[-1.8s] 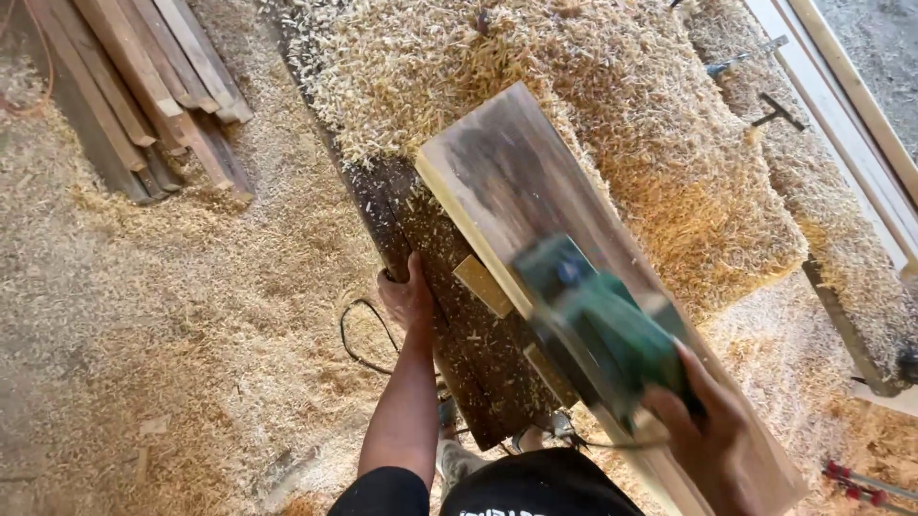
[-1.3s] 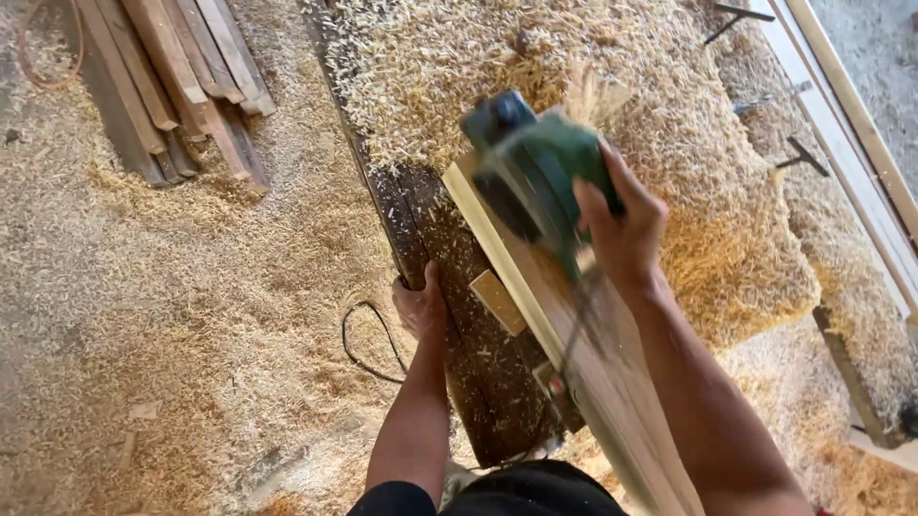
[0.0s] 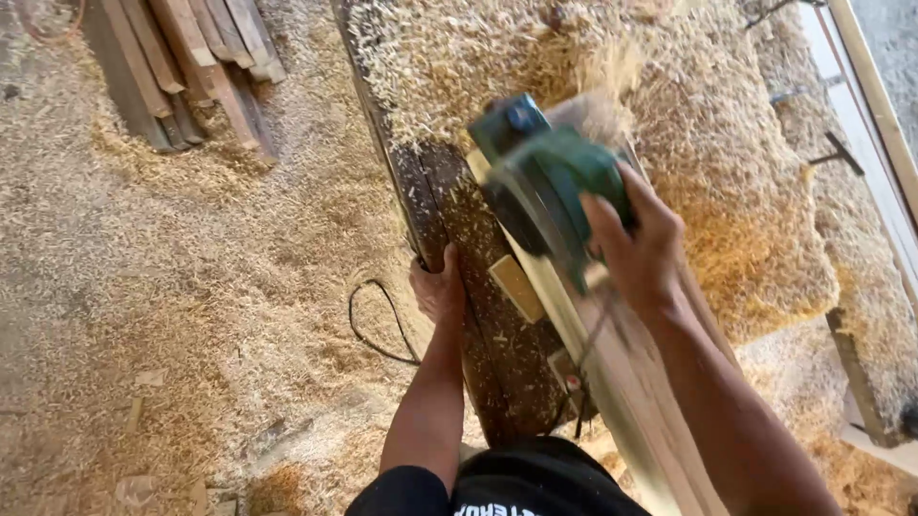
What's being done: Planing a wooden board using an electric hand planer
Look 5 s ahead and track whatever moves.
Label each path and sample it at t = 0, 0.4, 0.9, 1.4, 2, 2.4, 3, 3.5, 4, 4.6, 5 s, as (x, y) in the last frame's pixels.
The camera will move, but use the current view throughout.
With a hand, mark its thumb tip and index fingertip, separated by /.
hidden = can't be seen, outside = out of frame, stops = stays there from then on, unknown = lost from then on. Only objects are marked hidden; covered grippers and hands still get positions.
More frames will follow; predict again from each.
green electric hand planer: (552, 186) (575, 234) (591, 269) (551, 192) outside outside outside outside (679, 492) (599, 264) (478, 90)
metal try square with black handle: hidden hidden hidden hidden (380, 176) (614, 175) (635, 161) (613, 165) (591, 173) (355, 264) (414, 281)
left hand: (452, 241)/(421, 255) (453, 241)/(422, 254) (449, 241)/(415, 252) (446, 240)/(417, 251) (400, 235)/(385, 216) (535, 215)/(539, 193) (547, 221)/(539, 181) (535, 223)/(524, 216) (529, 228)/(518, 226) (389, 292)/(366, 297) (426, 296)/(411, 298)
right hand: (584, 199)/(595, 170) (615, 267)/(624, 232) (639, 300)/(652, 263) (573, 227)/(596, 183) outside outside outside outside outside (595, 302)/(624, 299) (467, 113)/(496, 107)

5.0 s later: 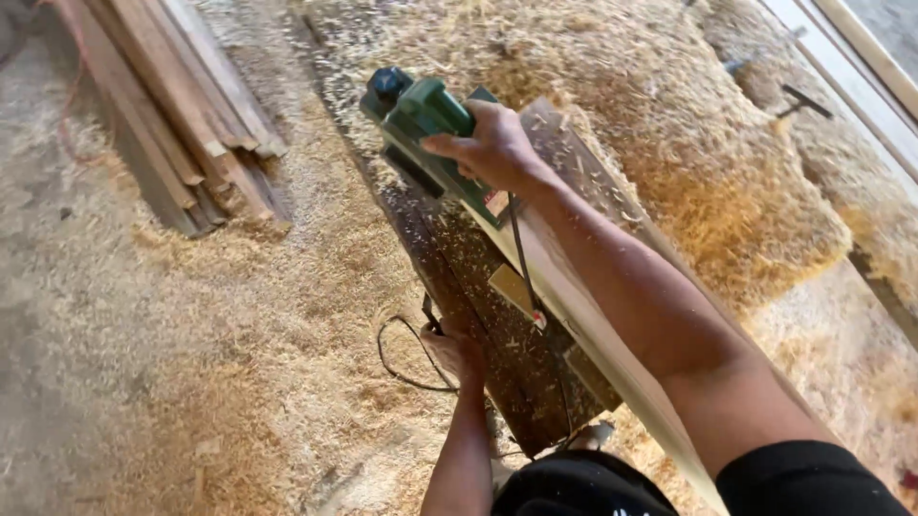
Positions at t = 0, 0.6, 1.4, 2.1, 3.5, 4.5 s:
green electric hand planer: (430, 136) (699, 418) (684, 384) (510, 188) (687, 349) (629, 281)
left hand: (443, 323)/(431, 328) (446, 309)/(440, 310) (459, 295)/(450, 312) stops
right hand: (427, 157)/(450, 146) (787, 455)/(759, 466) (758, 418)/(731, 435) (538, 157)/(541, 204) (765, 386)/(737, 391) (682, 303)/(668, 316)

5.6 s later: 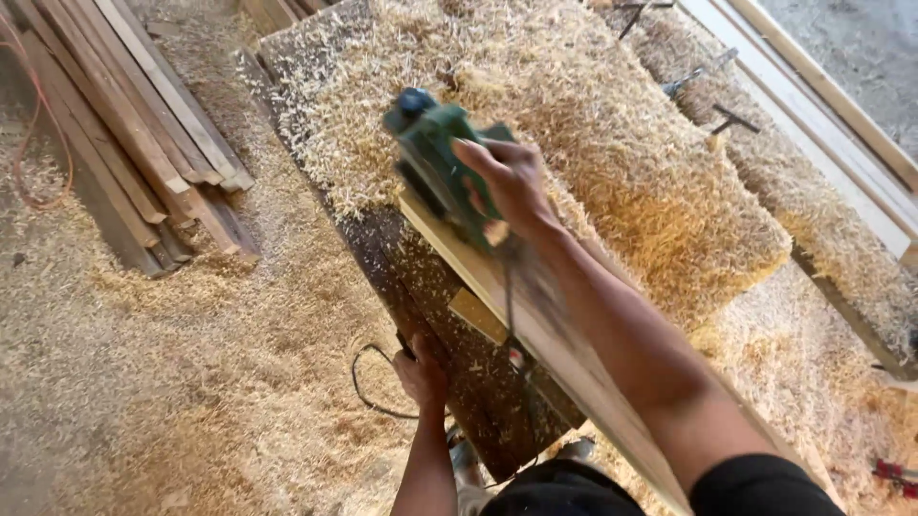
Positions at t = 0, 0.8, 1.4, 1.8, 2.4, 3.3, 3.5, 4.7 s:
green electric hand planer: (445, 161) (682, 420) (463, 156) (520, 241) (750, 509) (712, 476) (679, 468) (420, 227)
metal try square with black handle: (404, 345) (403, 341) (398, 357) (395, 347) (300, 263) (482, 166) (479, 170) (299, 400)
left hand: (414, 336)/(414, 354) (414, 335)/(404, 348) (406, 346)/(403, 362) (403, 341)/(401, 353) (349, 311)/(350, 303) (437, 232)/(428, 229) (434, 231)/(428, 229) (318, 468)/(313, 470)
right hand: (462, 147)/(469, 170) (756, 477)/(740, 453) (482, 146)/(486, 174) (558, 238)/(551, 272) outside/(837, 508) outside/(785, 486) outside/(751, 481) (445, 217)/(438, 192)

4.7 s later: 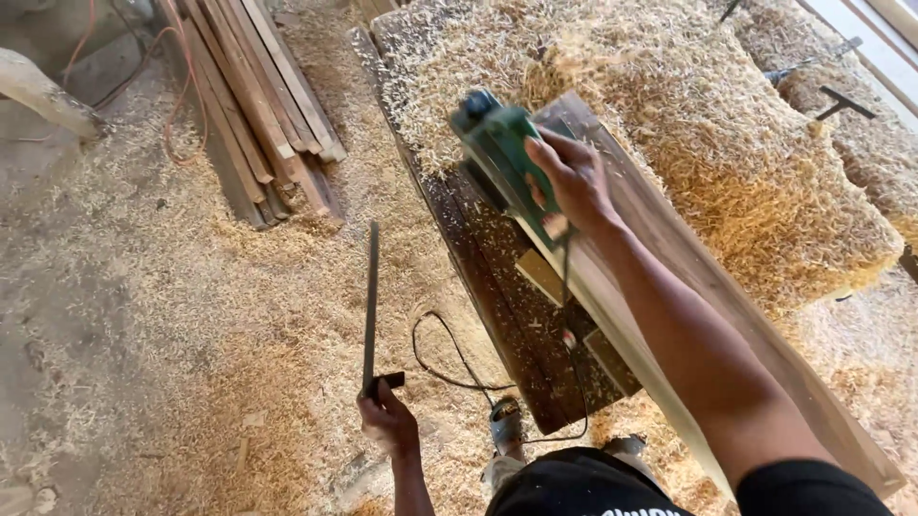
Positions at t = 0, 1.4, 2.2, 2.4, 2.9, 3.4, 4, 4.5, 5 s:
green electric hand planer: (509, 158) (525, 114) (652, 259) (577, 151) (585, 189) (686, 354) (510, 98) (663, 327) outside
metal try square with black handle: (372, 322) (466, 290) hidden hidden hidden hidden hidden hidden (428, 255)
left hand: (379, 383)/(374, 385) (476, 289)/(465, 285) (475, 287)/(466, 283) (473, 290)/(467, 288) (481, 286)/(473, 283) (477, 283)/(467, 280) (481, 284)/(471, 281) (470, 275)/(460, 276) (426, 287)/(431, 280)
right hand: (534, 147)/(529, 130) (554, 107)/(554, 96) (709, 279)/(703, 261) (617, 148)/(610, 146) (623, 189)/(614, 179) (760, 401)/(753, 367) (526, 89)/(528, 81) (727, 365)/(724, 341) outside

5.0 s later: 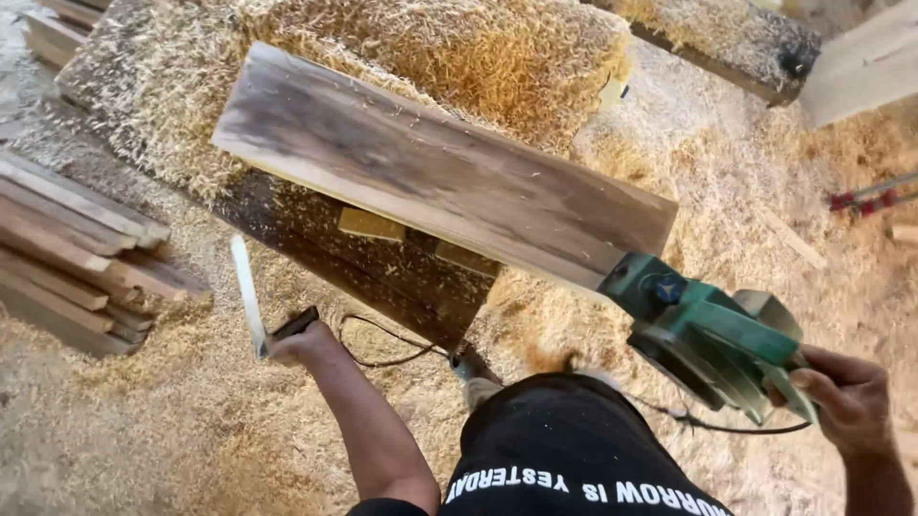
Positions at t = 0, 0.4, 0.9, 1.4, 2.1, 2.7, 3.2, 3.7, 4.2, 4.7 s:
green electric hand planer: (710, 341) (724, 319) (722, 318) (648, 303) (407, 225) (184, 147) (503, 237) (730, 320) (575, 250) (274, 126)
metal try square with black handle: (254, 308) (459, 206) (480, 163) (489, 170) (260, 326) (280, 462) (362, 412) (385, 376) (344, 397) (294, 469)
left hand: (273, 337)/(274, 327) (444, 265)/(429, 260) (470, 236)/(463, 240) (470, 252)/(461, 249) (296, 397)/(294, 404) (319, 464)/(323, 463) (390, 467)/(381, 466) (408, 436)/(401, 436) (374, 457)/(372, 457) outside
right hand: (794, 376)/(795, 348) (800, 331)/(786, 301) (788, 330)/(770, 300) (716, 323)/(694, 296) (432, 211)/(424, 196) (183, 131)/(176, 97) (530, 231)/(513, 195) (807, 352)/(795, 309) (618, 261)/(603, 225) (268, 111)/(261, 79)

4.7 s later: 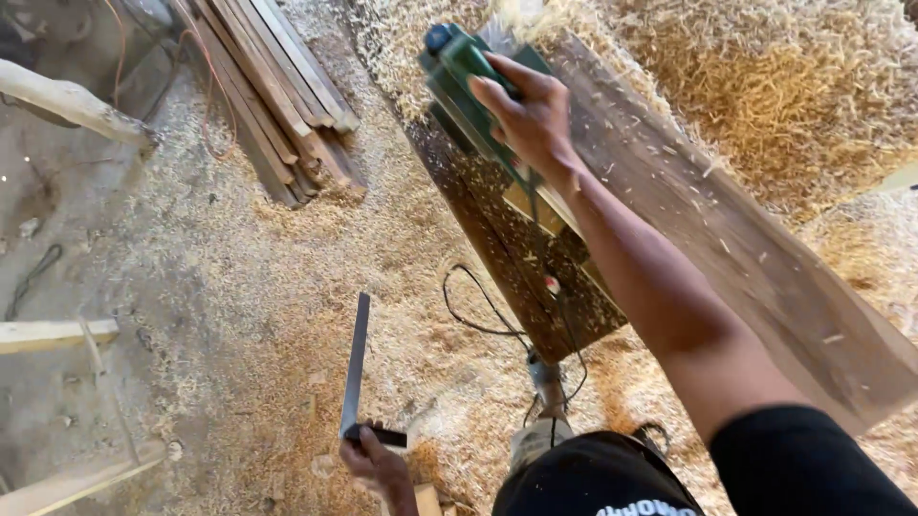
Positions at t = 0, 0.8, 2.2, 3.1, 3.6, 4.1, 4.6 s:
green electric hand planer: (476, 97) (761, 354) (453, 13) (891, 380) (846, 347) (716, 177) (512, 15)
metal try square with black handle: (356, 376) (433, 308) (461, 236) (460, 216) hidden hidden hidden
left hand: (363, 429)/(361, 428) (447, 316)/(440, 320) (487, 222)/(466, 243) (482, 203)/(460, 224) (482, 206)/(460, 224) (500, 212)/(485, 233) (492, 220)/(482, 238)
right hand: (478, 83)/(486, 51) (830, 422)/(845, 376) (468, 16)/outside outside outside (775, 190)/(771, 165) outside

